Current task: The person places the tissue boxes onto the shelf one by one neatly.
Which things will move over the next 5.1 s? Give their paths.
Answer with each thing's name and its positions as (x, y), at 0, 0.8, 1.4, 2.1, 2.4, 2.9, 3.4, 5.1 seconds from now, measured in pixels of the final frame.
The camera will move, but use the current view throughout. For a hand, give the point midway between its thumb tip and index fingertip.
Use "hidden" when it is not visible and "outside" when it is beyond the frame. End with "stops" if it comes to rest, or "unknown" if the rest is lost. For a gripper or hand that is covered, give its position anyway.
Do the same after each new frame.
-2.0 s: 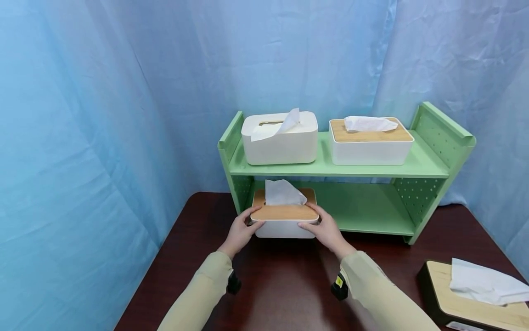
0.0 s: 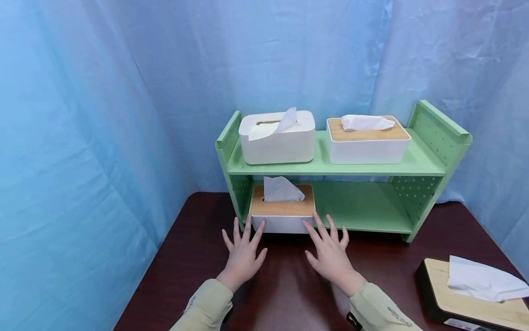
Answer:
white tissue box with wooden lid: (283, 209) (282, 206) (279, 199) (277, 194) stops

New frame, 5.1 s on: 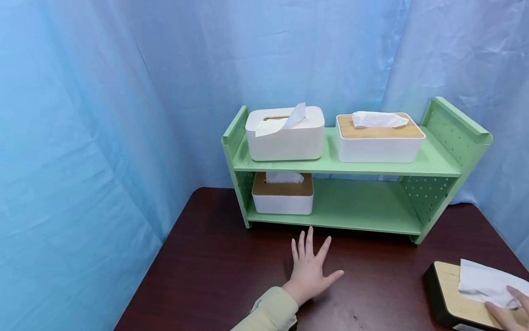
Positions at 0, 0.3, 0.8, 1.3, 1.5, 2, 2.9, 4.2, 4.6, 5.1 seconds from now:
black tissue box with wooden lid: hidden hidden hidden (451, 289) (437, 286) (398, 276) (362, 268) (358, 255) (362, 244) (363, 235)
left hand: (339, 251) (341, 251) (352, 252) (358, 255) (360, 256) (368, 264) (352, 269) (340, 260) (343, 249) (344, 239)

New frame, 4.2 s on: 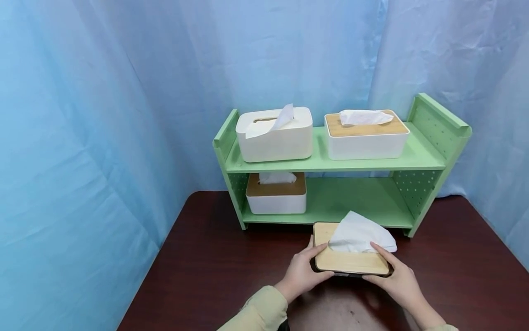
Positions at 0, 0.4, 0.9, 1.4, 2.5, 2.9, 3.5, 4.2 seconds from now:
black tissue box with wooden lid: (350, 250) (354, 240) (354, 230) (355, 225) (353, 213) (353, 213) (353, 212) hidden
left hand: (334, 256) (336, 245) (337, 236) (340, 229) (333, 215) (334, 224) unknown
right hand: (369, 258) (373, 246) (373, 238) (374, 232) (373, 217) (384, 227) (372, 238) unknown

